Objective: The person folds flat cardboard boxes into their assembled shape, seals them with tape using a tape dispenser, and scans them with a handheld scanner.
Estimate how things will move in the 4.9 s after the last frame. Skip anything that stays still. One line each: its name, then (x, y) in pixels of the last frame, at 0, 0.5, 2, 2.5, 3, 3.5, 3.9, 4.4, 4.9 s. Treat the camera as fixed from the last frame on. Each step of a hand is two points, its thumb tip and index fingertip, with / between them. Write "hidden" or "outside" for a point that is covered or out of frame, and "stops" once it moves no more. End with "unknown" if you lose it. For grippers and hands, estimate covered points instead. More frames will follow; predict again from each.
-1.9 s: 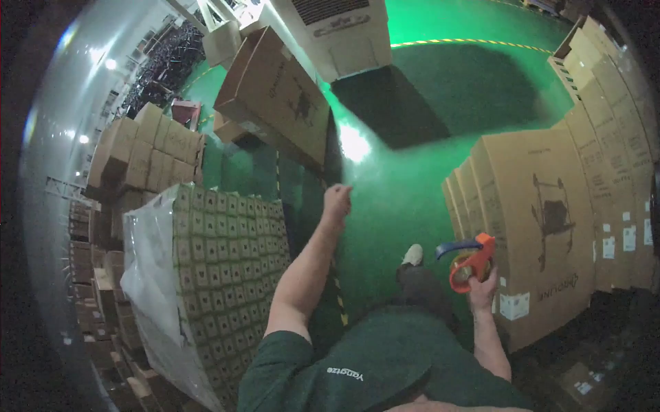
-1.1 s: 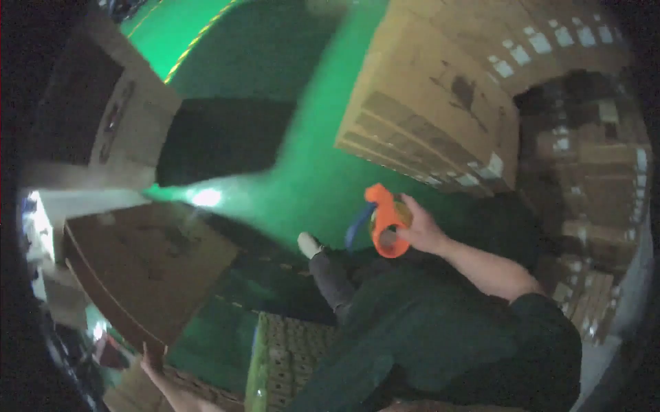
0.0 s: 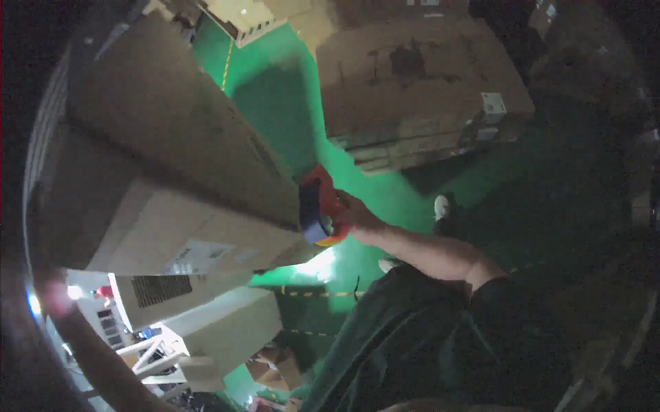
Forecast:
orange and blue tape dispenser with yellow tape: (322, 208) (481, 127) (196, 106) (174, 69) (163, 48) (178, 22) (178, 16) (173, 17) (168, 14)
tall printed cardboard box: (180, 175) (412, 32) (404, 37) (404, 37) (404, 37) hidden hidden hidden hidden
left hand: (196, 336)/(196, 330) (403, 38)/(400, 39) (205, 107)/(209, 103) (177, 68)/(183, 65) (165, 47)/(169, 44) (183, 23)/(186, 22) (181, 16)/(185, 16) (173, 20)/(177, 18) (167, 16)/(173, 15)
right hand: (327, 212)/(323, 194) (486, 124)/(479, 122) (198, 110)/(193, 90) (176, 66)/(176, 61) (163, 46)/(166, 43) (177, 17)/(179, 17) (178, 11)/(178, 11) (172, 14)/(174, 14) (170, 12)/(169, 12)

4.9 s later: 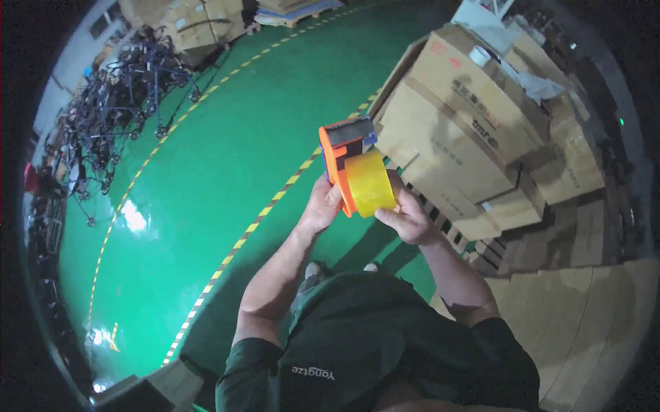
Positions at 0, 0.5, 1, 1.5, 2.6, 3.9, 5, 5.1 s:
orange and blue tape dispenser with yellow tape: (354, 170) (372, 158) (349, 178) (358, 184) (358, 207) (366, 228) (380, 221) (380, 221)
left hand: (343, 185)/(357, 173) (379, 169)/(379, 150) (355, 168)/(357, 155) (378, 193)/(373, 167) (357, 227)/(346, 211) (323, 210)/(326, 214) (346, 220)/(338, 207) (346, 213)/(341, 208)
right hand: (371, 211)/(366, 177) (406, 194)/(397, 164) (378, 202)/(371, 169) (386, 180)/(378, 181) (382, 203)/(364, 199) (389, 228)/(373, 221) (407, 217)/(387, 214) (408, 221)/(387, 215)

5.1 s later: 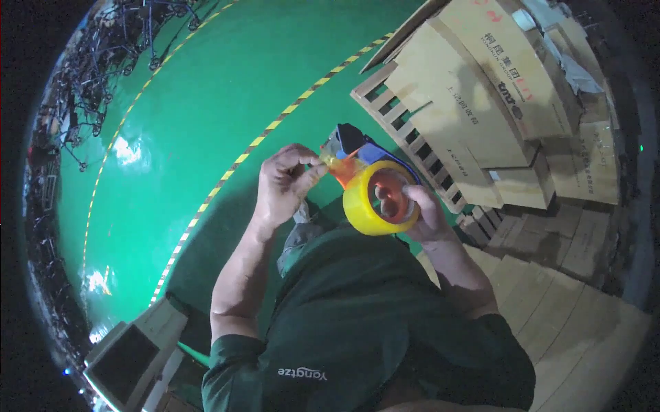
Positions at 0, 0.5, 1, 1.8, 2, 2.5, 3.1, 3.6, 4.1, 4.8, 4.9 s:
orange and blue tape dispenser with yellow tape: (370, 183) (379, 190) (383, 194) (363, 185) (405, 159) (566, 72) stops
foldable Proline cardboard box: (402, 35) (402, 35) (402, 35) (402, 35) (402, 35) (402, 35) (402, 35) (424, 6) (423, 2) (351, 16) (337, 25)
left hand: (328, 171)/(324, 163) (337, 153)/(329, 156) (330, 174)/(332, 157) (330, 128)/(326, 130) (375, 86)/(375, 96) (464, 33)/(461, 25) outside outside outside outside outside/(315, 4)
right hand: (404, 188)/(381, 175) (421, 194)/(383, 186) (421, 196)/(388, 191) (395, 190)/(383, 174) (438, 157)/(423, 156) (574, 76)/(571, 74) (577, 128)/(575, 128) (501, 79)/(497, 80) (484, 72)/(480, 76) (454, 61)/(451, 65) (444, 58)/(441, 61)

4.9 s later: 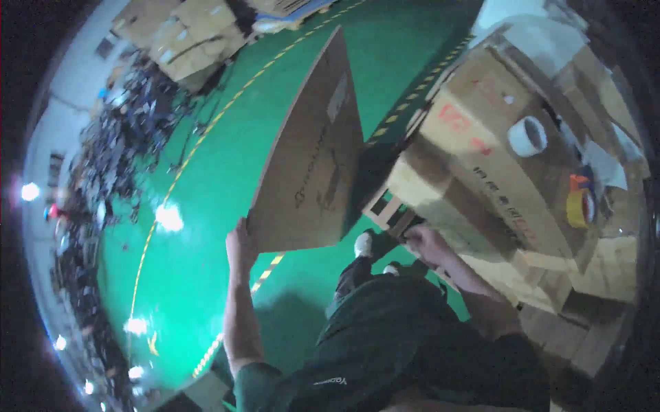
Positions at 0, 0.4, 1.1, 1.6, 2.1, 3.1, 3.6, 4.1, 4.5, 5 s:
foldable Proline cardboard box: (312, 163) (271, 275) outside (227, 347) (275, 341) (275, 343) (288, 339) (307, 338) (312, 342) (335, 308)
left hand: (253, 218)/(248, 229) (234, 362)/(235, 362) unknown
right hand: (409, 237)/(407, 239) (363, 294)/(362, 295) (346, 338)/(344, 344) (243, 386)/(234, 375) outside/(272, 401) (273, 390)/(272, 385) (282, 388)/(282, 383) (318, 375)/(310, 365) (373, 380)/(385, 371) (411, 286)/(410, 283)

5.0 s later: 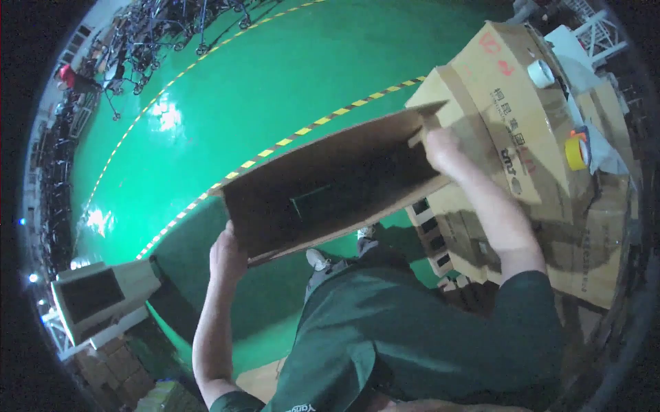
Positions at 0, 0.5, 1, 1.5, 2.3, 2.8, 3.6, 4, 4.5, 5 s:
foldable Proline cardboard box: (330, 187) (347, 183) (360, 170) (362, 181) (334, 194) (328, 191) (315, 197) (285, 213) (281, 214) (330, 189)
left hand: (235, 242)/(235, 231) (284, 233)/(270, 230) (309, 251)/(301, 246) (313, 178)/(296, 157) (267, 226)/(239, 222) (254, 225)/(235, 216) (262, 225)/(245, 218) (259, 233)/(260, 240) (251, 230)/(256, 234) (300, 231)/(276, 200)
right hand: (438, 148)/(436, 147) (432, 154)/(437, 143) (440, 184)/(442, 176) (406, 175)/(418, 166) (415, 119)/(417, 105) (420, 119)/(419, 107) (275, 214)/(270, 183) (280, 210)/(271, 181) (277, 214)/(274, 178) (293, 200)/(276, 180)

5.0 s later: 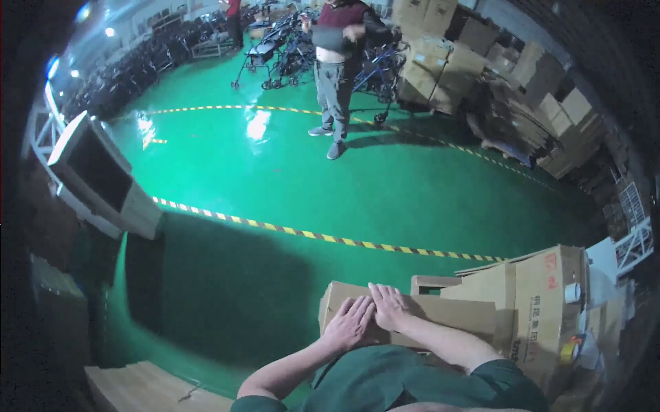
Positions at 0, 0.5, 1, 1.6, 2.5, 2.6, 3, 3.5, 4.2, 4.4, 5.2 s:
orange and blue tape dispenser with yellow tape: (570, 350) (570, 350) (570, 350) (570, 350) (570, 350) (570, 350) (570, 350) (570, 350) (570, 355) (570, 352) (459, 322)
foldable Proline cardboard box: (412, 317) (409, 321) (435, 321) (408, 321) (357, 317) (369, 314) (398, 320) (430, 326) (432, 331) (434, 331) (404, 320)
left hand: (376, 332)/(374, 302) (398, 346)/(402, 316) (407, 347)/(413, 319) (403, 346)/(409, 319) (404, 334)/(412, 327) (402, 334)/(413, 323) (399, 350)/(412, 322) (411, 354)/(417, 324) (422, 358)/(436, 327) (425, 357)/(437, 329) (439, 335)/(441, 323)
right hand: (375, 307)/(372, 285) (407, 313)/(417, 292) (479, 308)/(485, 300) (486, 302)/(491, 301) (334, 289)/(324, 278) (334, 289)/(330, 272) (449, 300)/(451, 299) (491, 308)/(489, 312) (575, 356)/(573, 365) (572, 352)/(574, 351) (456, 340)/(470, 327)

